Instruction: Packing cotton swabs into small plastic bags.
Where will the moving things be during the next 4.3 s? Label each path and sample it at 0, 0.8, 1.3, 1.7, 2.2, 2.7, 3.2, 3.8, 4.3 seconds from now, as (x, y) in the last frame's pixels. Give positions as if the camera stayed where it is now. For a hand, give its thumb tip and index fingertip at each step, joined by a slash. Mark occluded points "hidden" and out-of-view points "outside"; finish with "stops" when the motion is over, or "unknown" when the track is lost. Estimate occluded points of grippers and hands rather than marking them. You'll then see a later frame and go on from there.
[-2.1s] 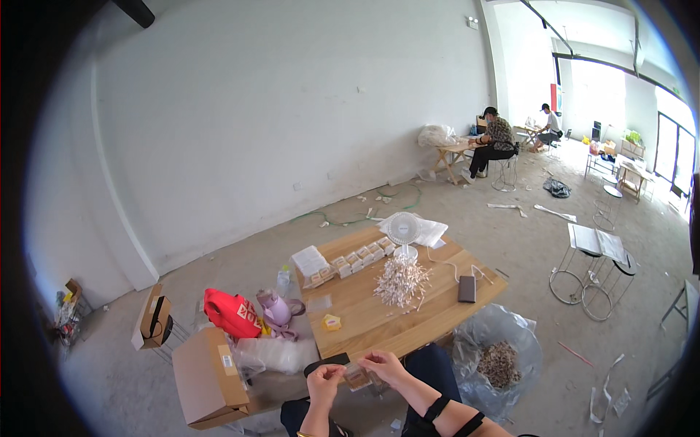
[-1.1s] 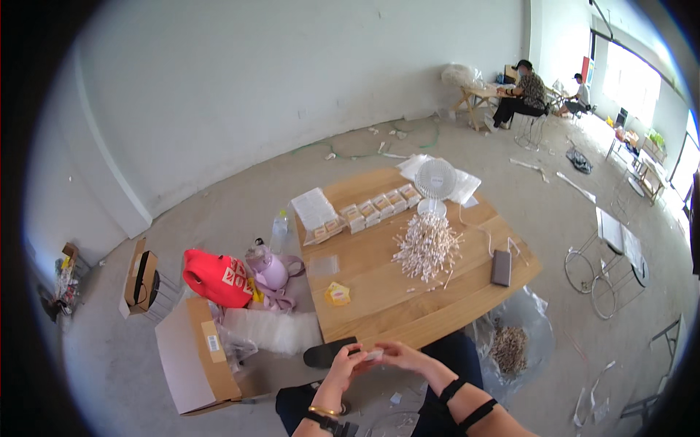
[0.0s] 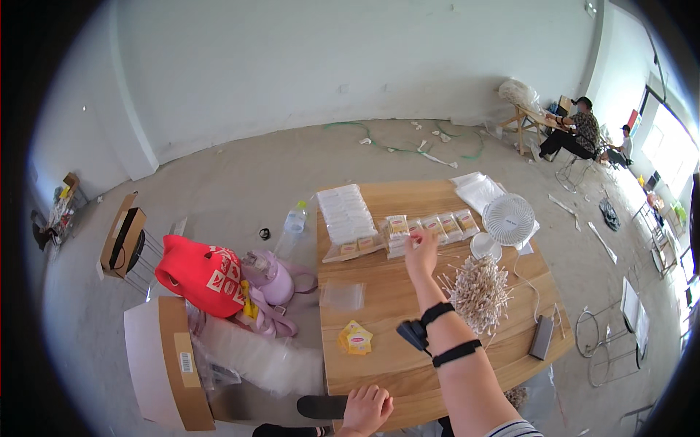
small clear plastic bag: hidden (384, 330) (373, 422) outside outside outside outside outside (289, 409)
left hand: (392, 399)/(385, 397) (402, 392)/(394, 391) (387, 413)/(386, 416) (381, 425)/(381, 430) outside outside outside outside (307, 407)/(294, 386)
right hand: (401, 244)/(407, 238) (396, 327)/(395, 329) (393, 409)/(390, 407) (399, 421)/(396, 418) outside outside outside outside (378, 433)/(373, 434)

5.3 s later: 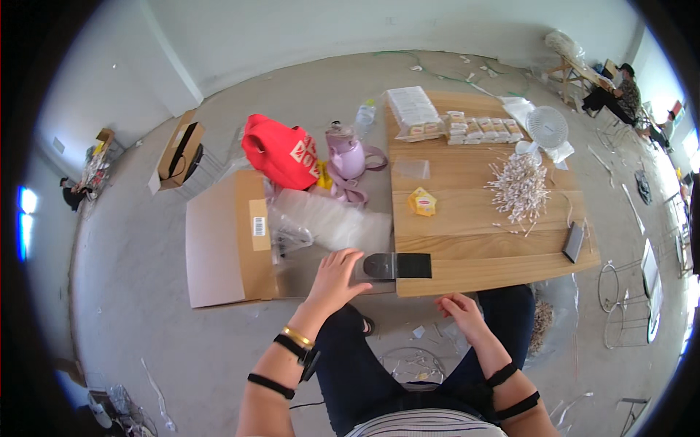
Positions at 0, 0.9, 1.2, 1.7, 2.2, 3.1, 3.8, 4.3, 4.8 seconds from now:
left hand: (368, 288)/(360, 254) (368, 413)/(370, 391) (316, 310)/(310, 294) (301, 366)/(290, 356) (291, 350)/(293, 344) (299, 407)/(286, 394) (442, 288)/(441, 265) (462, 273)/(462, 242) (455, 289)/(458, 260)
right hand: (442, 300)/(435, 303) (460, 307)/(453, 310) (456, 309)/(449, 312) (458, 306)/(451, 309) (475, 301)/(468, 304) (470, 286)/(466, 287) (498, 236)/(499, 232) (495, 231)/(504, 226) (499, 229)/(505, 231)

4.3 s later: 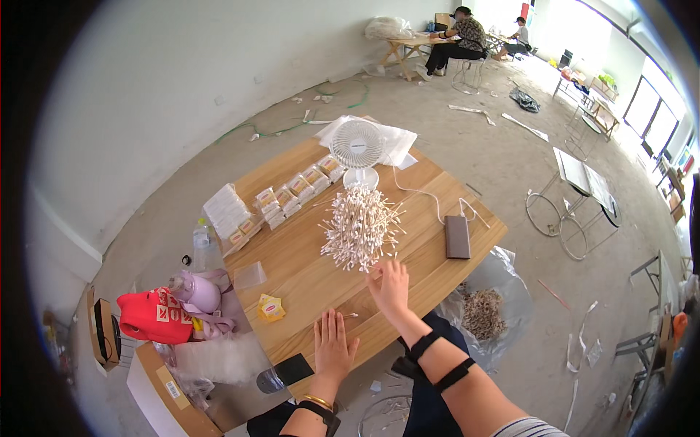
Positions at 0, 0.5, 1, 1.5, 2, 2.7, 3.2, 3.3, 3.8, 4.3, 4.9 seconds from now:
small bunch of cotton swabs: hidden (375, 269) (351, 300) (339, 336) (350, 331) (343, 328) (345, 328) (347, 327) (339, 333) (329, 333) (328, 327)
left hand: (356, 340)/(337, 314) (357, 357)/(342, 333) (358, 367)/(346, 343) (344, 351)/(325, 325) (346, 341)/(343, 322) (344, 348)/(324, 321) (349, 340)/(329, 315) (349, 339)/(329, 315) (344, 345)/(316, 327) (343, 343)/(323, 322) (340, 339)/(318, 316)
right hand: (364, 283)/(371, 272) (372, 274)/(381, 270) (352, 310)/(359, 299) (345, 332)/(342, 326) (373, 304)/(349, 291) (351, 318)/(343, 306) (365, 309)/(362, 303) (373, 301)/(374, 299) (347, 315)/(338, 312) (330, 319)/(322, 312) (327, 325)/(317, 314)

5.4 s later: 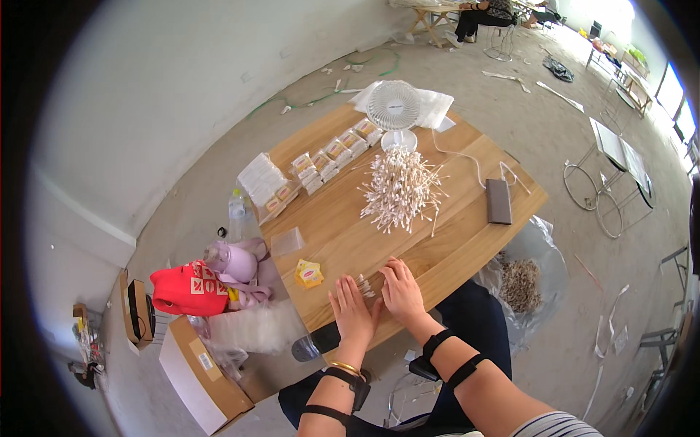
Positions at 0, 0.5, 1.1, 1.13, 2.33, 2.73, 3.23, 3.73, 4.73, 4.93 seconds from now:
small bunch of cotton swabs: (365, 288) (367, 300) (363, 297) (364, 297) (357, 295) (362, 308) (366, 311) (365, 308) (364, 315) (362, 317)
left hand: (379, 302)/(348, 280) (387, 321)/(355, 297) (381, 316)/(351, 289) (382, 319)/(352, 292) (382, 317)/(353, 294) (389, 330)/(360, 306) (383, 331)/(354, 306) (383, 327)/(353, 303) (365, 331)/(332, 313) (376, 327)/(341, 310)
right hand: (386, 282)/(382, 269) (383, 286)/(381, 270) (383, 286)/(380, 270) (382, 286)/(380, 270) (380, 287)/(380, 270) (380, 287)/(380, 271) (380, 287)/(380, 271) (380, 287)/(380, 270) (378, 322)/(375, 291) (372, 328)/(370, 294)

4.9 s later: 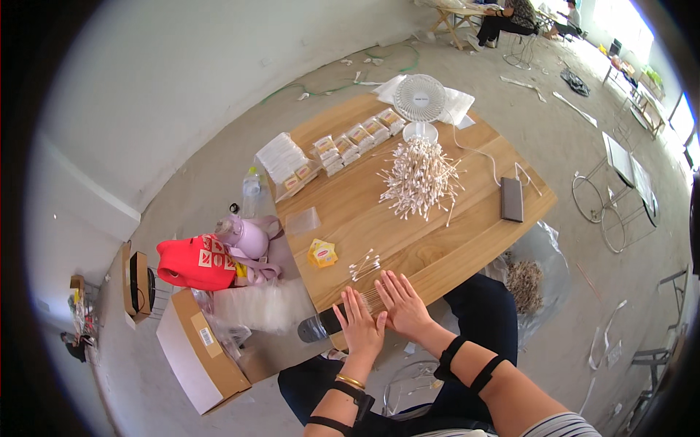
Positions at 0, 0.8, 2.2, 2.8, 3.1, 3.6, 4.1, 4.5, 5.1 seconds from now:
yellow paper label: hidden hidden hidden hidden hidden hidden hidden (325, 254) (305, 266)
left hand: (385, 312)/(351, 292) (390, 314)/(365, 290) (382, 326)/(365, 307) (383, 322)/(364, 303) (384, 319)/(363, 300) (392, 315)/(367, 291) (390, 311)/(368, 289) (326, 262)/(313, 268) (309, 270)/(306, 269)

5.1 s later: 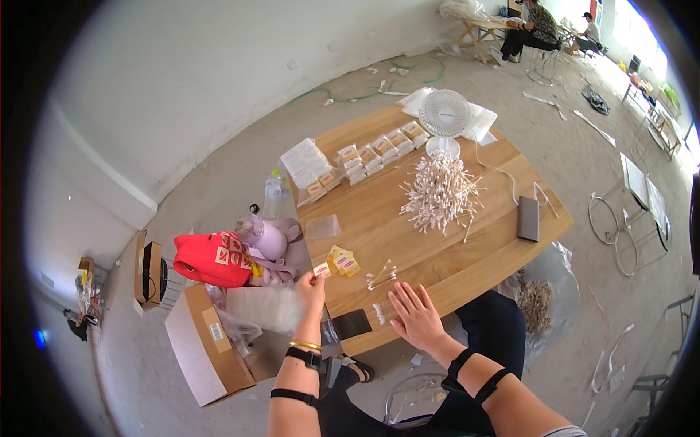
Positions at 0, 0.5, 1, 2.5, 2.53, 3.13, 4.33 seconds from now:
small bunch of cotton swabs: (384, 312) (384, 312) (390, 315) (342, 329) (341, 330) (336, 331) (326, 335)
yellow paper label: (322, 271) (383, 311) hidden hidden hidden (334, 331) (325, 333)
left hand: (326, 275)/(322, 274) (376, 307)/(367, 295) (401, 331)/(386, 299) (336, 329)/(333, 331) (333, 328)/(331, 330) (313, 324)/(315, 331) (403, 297)/(384, 271)
right hand: (393, 323)/(392, 293) (392, 323)/(393, 291) (393, 323)/(394, 291) (340, 346)/(341, 311) (339, 346)/(341, 311) (342, 343)/(345, 308) (427, 257)/(426, 241)

